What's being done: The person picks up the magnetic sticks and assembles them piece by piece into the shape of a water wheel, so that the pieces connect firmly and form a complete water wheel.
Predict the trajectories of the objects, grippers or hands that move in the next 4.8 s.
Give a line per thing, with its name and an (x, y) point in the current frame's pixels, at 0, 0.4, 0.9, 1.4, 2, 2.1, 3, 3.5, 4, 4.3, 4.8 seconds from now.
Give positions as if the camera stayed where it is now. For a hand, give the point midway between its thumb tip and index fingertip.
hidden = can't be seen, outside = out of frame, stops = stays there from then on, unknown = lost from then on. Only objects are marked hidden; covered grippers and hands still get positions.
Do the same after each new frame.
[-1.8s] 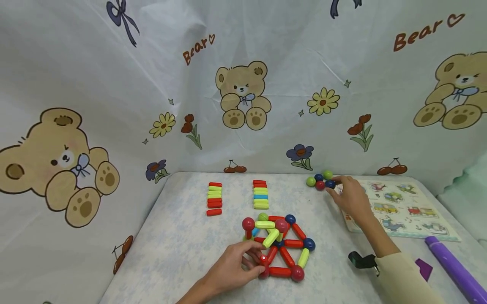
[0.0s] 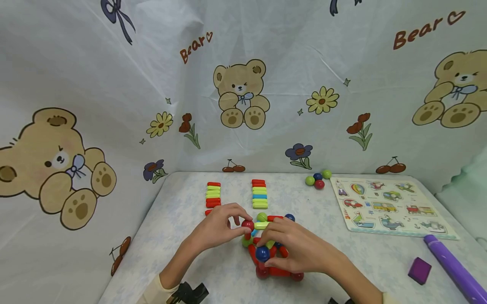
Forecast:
yellow-green magnetic stick: (260, 206) (260, 206) (260, 206) (260, 208) (294, 213) (297, 218) (297, 226) stops
yellow-green magnetic stick: (259, 201) (259, 201) (259, 201) (259, 201) (259, 201) (259, 201) (259, 201) (259, 201) (259, 201) (262, 204) (286, 196)
right hand: (264, 258) (278, 198) (268, 208) (267, 210) (301, 217) (304, 222) (304, 222) (278, 202) (264, 206) (267, 205) (291, 200)

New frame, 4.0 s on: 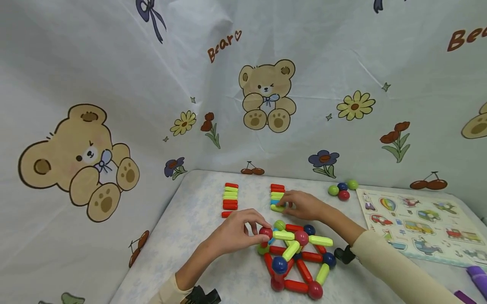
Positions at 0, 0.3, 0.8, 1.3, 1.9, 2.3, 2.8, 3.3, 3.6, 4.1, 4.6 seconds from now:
yellow-green magnetic stick: (278, 208) (281, 210) (308, 206) (336, 235) (334, 252) stops
red magnetic ball: (344, 195) (344, 195) (344, 195) (344, 195) (344, 195) (344, 195) (344, 195) (345, 201) (347, 212) (343, 225) (342, 243)
right hand: (283, 213) (286, 212) (313, 210) (338, 240) (336, 255) (338, 252) (351, 204) (346, 203) (349, 215) (346, 227) (344, 245)

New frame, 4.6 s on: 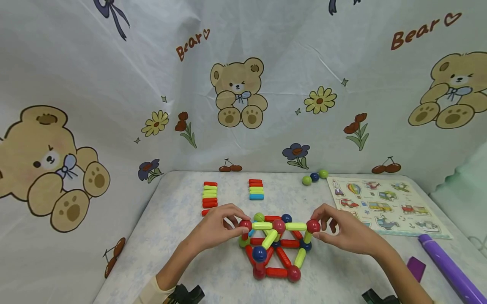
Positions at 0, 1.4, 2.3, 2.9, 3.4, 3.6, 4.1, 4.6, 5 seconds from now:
light blue magnetic stick: (256, 197) (256, 197) (253, 201) (275, 190) (295, 230) (295, 239) (290, 240) stops
right hand: (316, 229) (273, 196) (260, 203) (281, 194) (300, 235) (299, 245) stops

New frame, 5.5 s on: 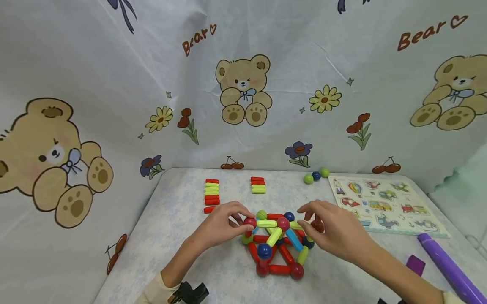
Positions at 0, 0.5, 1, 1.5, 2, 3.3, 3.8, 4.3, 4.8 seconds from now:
yellow-green magnetic stick: (259, 191) (259, 191) (256, 190) (260, 195) (288, 179) (304, 263) stops
right hand: (302, 222) (281, 185) (264, 191) (267, 197) (293, 184) (305, 268) (302, 269) (334, 264) (325, 194)

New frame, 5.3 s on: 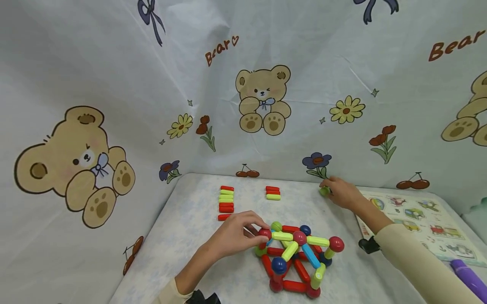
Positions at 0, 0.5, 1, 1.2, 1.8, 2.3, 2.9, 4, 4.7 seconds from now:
green magnetic ball: (324, 191) (335, 194) (358, 215) (353, 245) (326, 278) (324, 276) stops
left hand: (272, 236) (273, 236) (273, 236) (273, 236) (273, 235) (273, 235) (273, 235) (233, 215) (236, 224)
right hand: (327, 194) (339, 196) (360, 219) (356, 245) (328, 278) (326, 276) (325, 274) (337, 249) (337, 249)

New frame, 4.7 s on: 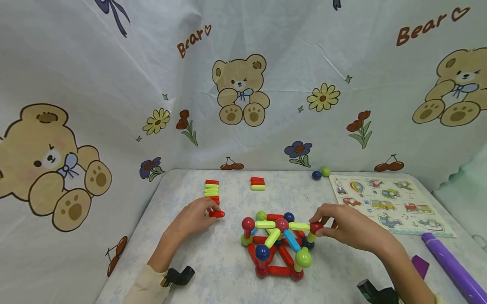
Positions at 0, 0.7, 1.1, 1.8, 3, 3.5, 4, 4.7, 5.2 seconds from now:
red magnetic stick: (217, 215) (253, 239) (255, 241) (255, 239) (255, 233) stops
red magnetic stick: (215, 203) (215, 203) (215, 203) (215, 203) (215, 203) (209, 214) (229, 209) (283, 254) (286, 256)
left hand: (221, 217) (253, 238) (257, 242) (256, 240) (215, 212) (212, 219) (236, 214) (290, 259) (292, 261)

